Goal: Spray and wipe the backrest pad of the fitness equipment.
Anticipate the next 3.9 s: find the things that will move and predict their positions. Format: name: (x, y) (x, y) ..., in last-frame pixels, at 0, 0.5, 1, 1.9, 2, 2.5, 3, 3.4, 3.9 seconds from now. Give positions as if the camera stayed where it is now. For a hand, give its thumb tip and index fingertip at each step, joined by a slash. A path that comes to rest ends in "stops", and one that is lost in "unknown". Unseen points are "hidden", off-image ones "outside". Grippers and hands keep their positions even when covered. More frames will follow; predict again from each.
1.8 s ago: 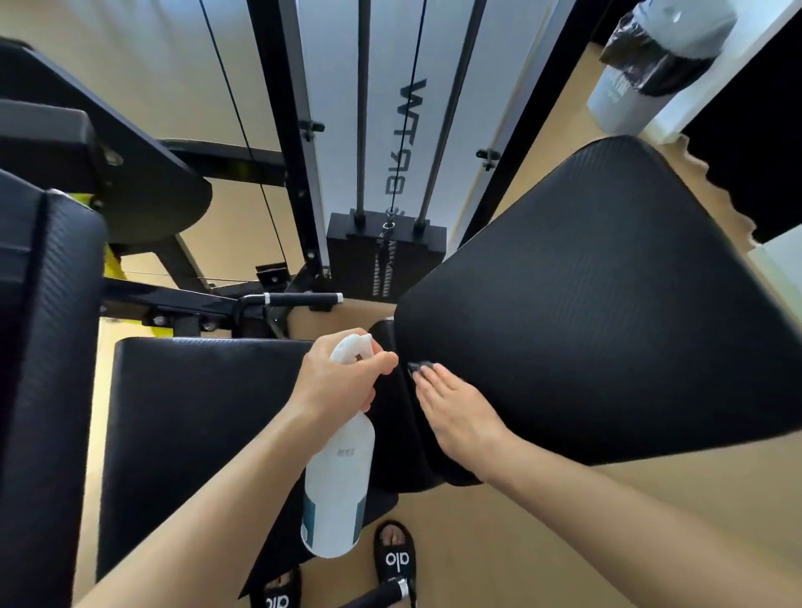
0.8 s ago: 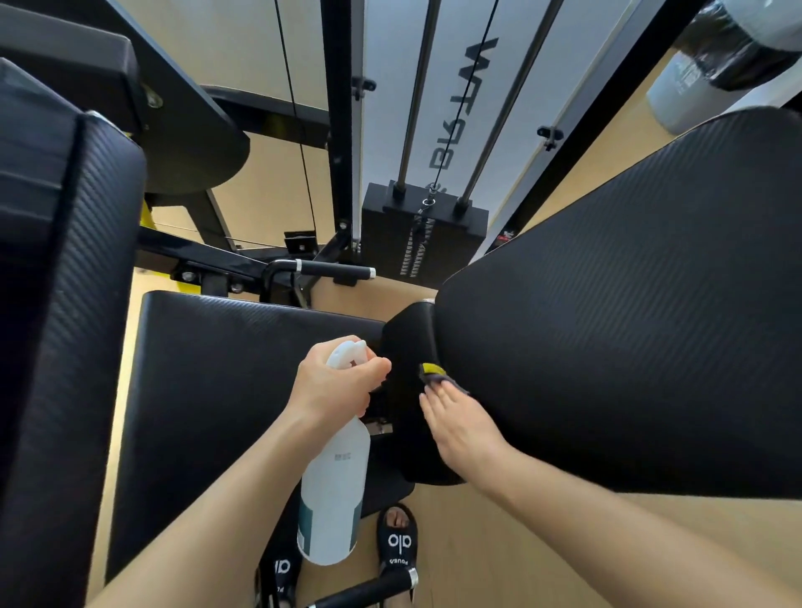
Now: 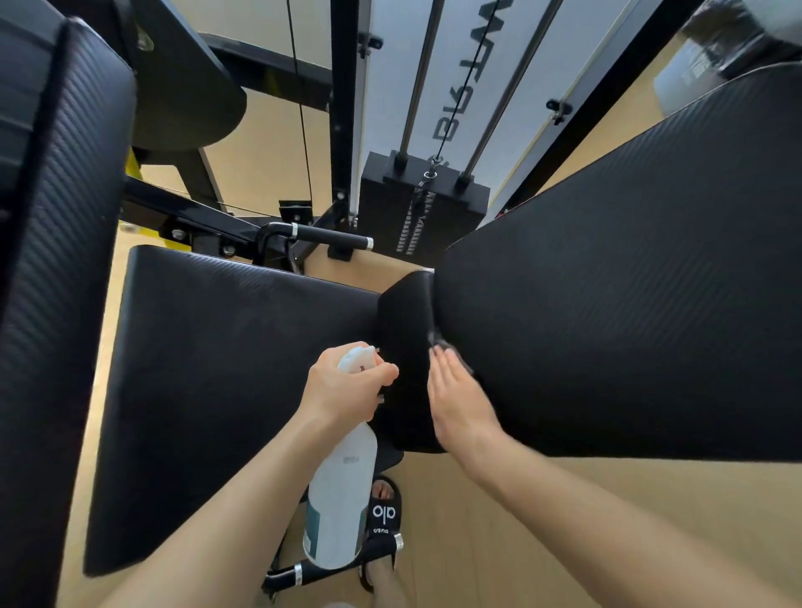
white spray bottle with teal label: (343, 471) (322, 482) (325, 473) (322, 456) (318, 453) (320, 444) (314, 446) (321, 455) (317, 488)
yellow and dark gray cleaning cloth: (442, 346) (431, 288) (438, 361) (399, 375) (393, 386) (388, 402) (383, 416) (393, 405) (409, 387)
left hand: (386, 367)/(380, 384) (364, 375)/(358, 392) (368, 367)/(362, 383) (352, 357)/(349, 372) (350, 354)/(348, 369) (339, 361)/(333, 377) (336, 358)/(334, 371) (346, 362)/(344, 376) (333, 388)/(326, 405)
right hand: (432, 400)/(428, 355) (424, 332)/(417, 294) (445, 412)/(425, 371) (401, 421)/(389, 389) (399, 423)/(386, 399) (379, 309)/(381, 297) (393, 446)/(389, 437) (417, 289)/(416, 270) (424, 429)/(403, 397)

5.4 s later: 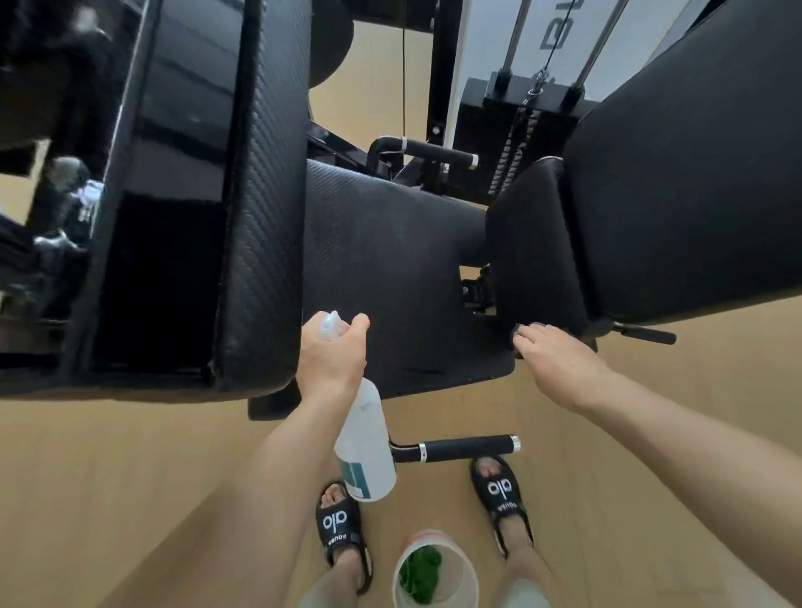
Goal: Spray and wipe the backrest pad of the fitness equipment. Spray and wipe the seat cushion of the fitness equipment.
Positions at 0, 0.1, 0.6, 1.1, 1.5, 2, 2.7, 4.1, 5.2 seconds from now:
white spray bottle with teal label: (360, 422) (361, 427) (373, 457) (369, 470) (368, 470) (367, 468) (332, 472) (256, 499) (354, 414)
yellow and dark gray cleaning cloth: (518, 333) (507, 333) (477, 336) (469, 349) (455, 350) (451, 355) (385, 361) (287, 387) (369, 314)
left hand: (357, 308)/(346, 315) (352, 315)/(351, 336) (377, 374)/(371, 389) (382, 395)/(378, 409) (380, 395)/(378, 406) (380, 391)/(388, 403) (324, 394)/(327, 402) (234, 413)/(227, 414) (353, 329)/(356, 341)
right hand: (544, 352)/(513, 335) (535, 350)/(508, 332) (488, 347)/(485, 323) (466, 367)/(467, 337) (438, 358)/(445, 334) (448, 378)/(442, 351) (364, 376)/(368, 349) (305, 420)/(268, 405) (367, 329)/(365, 300)

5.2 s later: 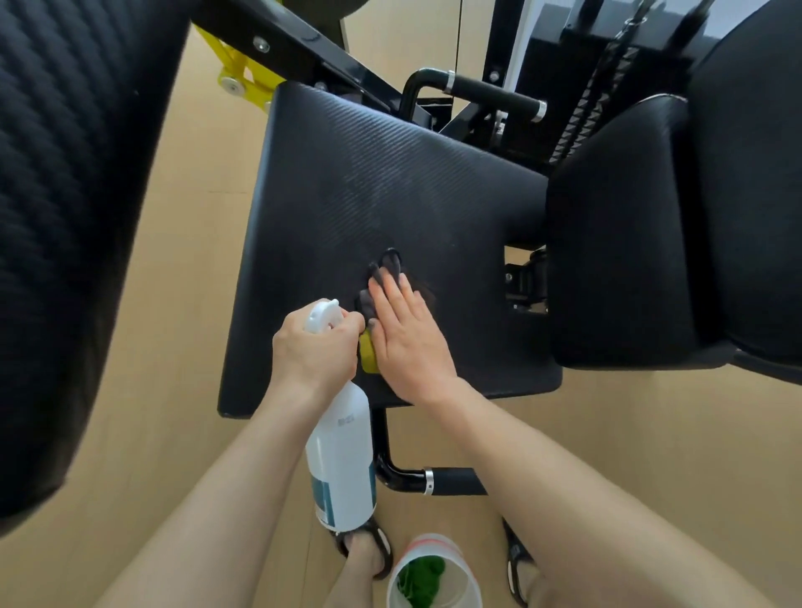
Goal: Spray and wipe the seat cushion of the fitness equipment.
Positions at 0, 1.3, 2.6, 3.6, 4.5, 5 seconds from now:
white spray bottle with teal label: (340, 432) (386, 358) (309, 347) (467, 183) (484, 181) (448, 180)
yellow and dark gray cleaning cloth: (381, 298) (503, 187) (276, 247) (505, 182) (523, 167) (499, 92)
left hand: (352, 317)/(355, 334) (385, 269)/(378, 284) (298, 258)/(293, 266) (497, 94)/(489, 105) (520, 91)/(499, 110) (444, 95)/(437, 114)
right hand: (375, 317)/(378, 280) (530, 167)/(557, 164) (286, 291)/(257, 274) (513, 168)/(528, 157) (508, 176)/(530, 160) (521, 71)/(524, 67)

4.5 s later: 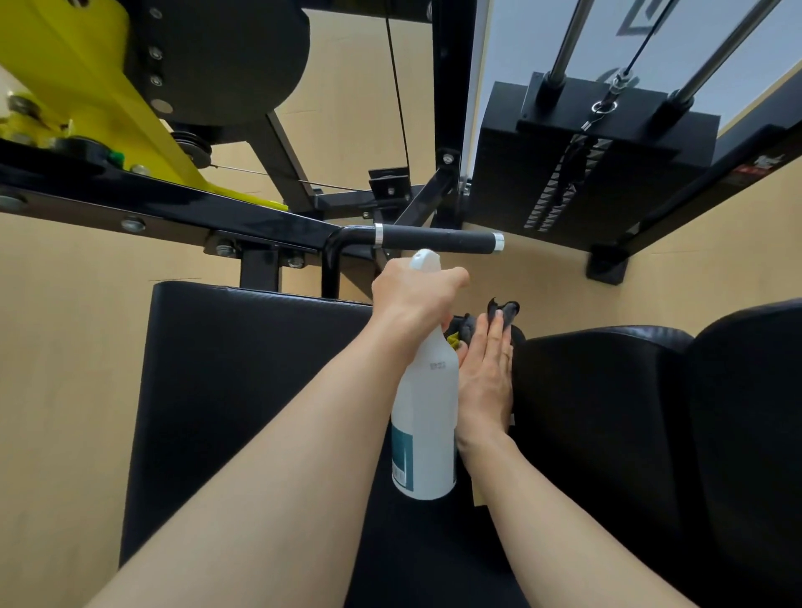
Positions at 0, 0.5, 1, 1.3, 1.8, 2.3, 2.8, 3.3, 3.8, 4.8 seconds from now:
white spray bottle with teal label: (426, 386) (381, 385) (369, 393) (368, 394) (368, 394) (369, 395) (368, 395) (371, 391) (381, 460) outside
yellow and dark gray cleaning cloth: (479, 323) (436, 255) (373, 239) (380, 238) (440, 246) (459, 244) (396, 241) (468, 242) (433, 321) (414, 591)
left hand: (458, 271)/(438, 280) (365, 276)/(361, 290) (350, 291)/(350, 295) (348, 294)/(353, 298) (348, 291)/(353, 297) (349, 292)/(354, 297) (349, 292)/(353, 297) (350, 289)/(353, 292) (343, 351)/(338, 338) outside
right hand: (462, 340)/(487, 311) (458, 237)/(464, 219) (380, 254)/(372, 214) (399, 249)/(389, 211) (444, 261)/(437, 232) (468, 260)/(464, 225) (417, 258)/(401, 219) (476, 262)/(488, 220) (450, 353)/(453, 296) outside/(423, 573)

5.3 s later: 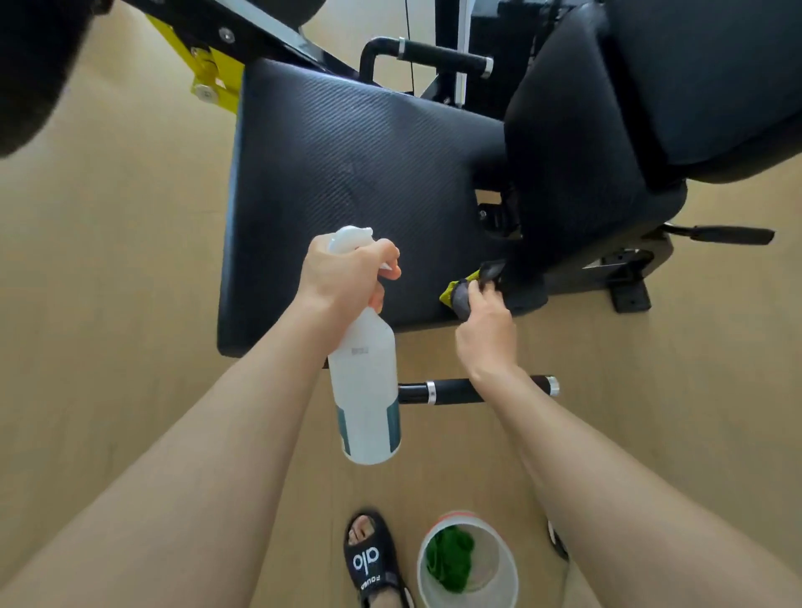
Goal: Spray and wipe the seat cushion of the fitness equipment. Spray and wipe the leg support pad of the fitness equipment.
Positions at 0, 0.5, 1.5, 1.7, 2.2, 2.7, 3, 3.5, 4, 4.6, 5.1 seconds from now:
white spray bottle with teal label: (363, 357) (302, 454) (388, 511) (384, 503) (383, 496) (405, 511) (360, 553) outside outside (138, 521) (182, 415)
yellow and dark gray cleaning cloth: (469, 290) (343, 308) (440, 385) (433, 389) (438, 385) (503, 380) (522, 373) (352, 467) (234, 498) (268, 414) (283, 350)
left hand: (386, 253)/(388, 268) (319, 345)/(311, 351) (413, 396)/(409, 408) (410, 389)/(406, 404) (412, 386)/(408, 398) (428, 401)/(426, 418) (377, 435)/(375, 447) (215, 487)/(188, 490) (43, 538)/(10, 551) (162, 430)/(133, 439) (216, 361)/(205, 361)
right hand: (478, 322)/(478, 277) (354, 335)/(337, 301) (457, 441)/(439, 384) (448, 421)/(437, 383) (451, 391)/(449, 389) (512, 402)/(512, 369) (527, 396)/(533, 367) (332, 461)/(352, 456) (221, 490)/(230, 481) (259, 409)/(273, 397) (283, 351)/(283, 344)

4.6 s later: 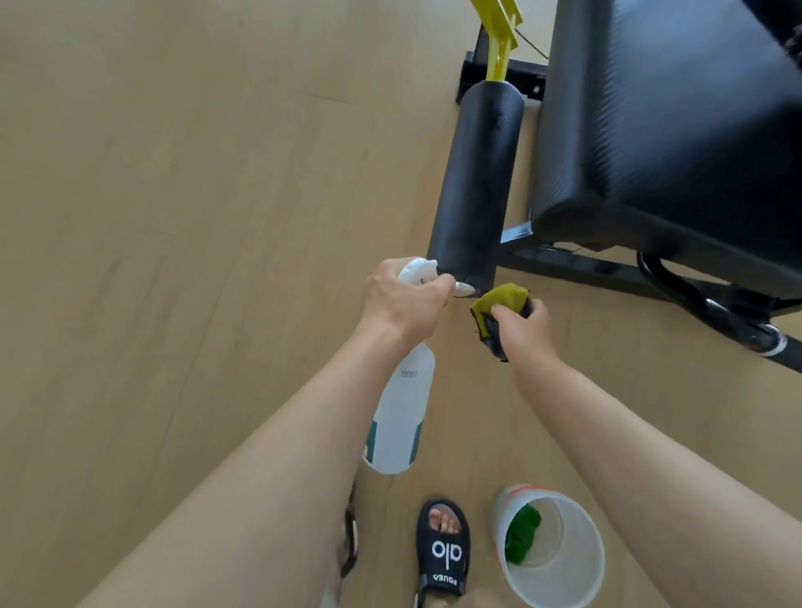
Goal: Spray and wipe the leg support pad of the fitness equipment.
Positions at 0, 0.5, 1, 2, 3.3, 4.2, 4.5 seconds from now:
white spray bottle with teal label: (402, 381) (371, 289) (383, 262) (383, 243) (386, 247) (392, 249) (392, 249)
yellow and dark gray cleaning cloth: (499, 315) (493, 255) (503, 231) (460, 214) (455, 246) (466, 207) (471, 210)
left hand: (444, 284)/(430, 281) (427, 240)/(420, 235) (447, 234)/(440, 230) (432, 203)/(430, 197) (436, 208)/(424, 203) (444, 208)/(437, 210) (444, 209)/(438, 210)
right hand: (496, 305)/(507, 298) (495, 256)/(494, 248) (505, 231)/(519, 219) (433, 229)/(439, 207) (440, 272)/(437, 252) (456, 222)/(460, 203) (466, 223)/(474, 204)

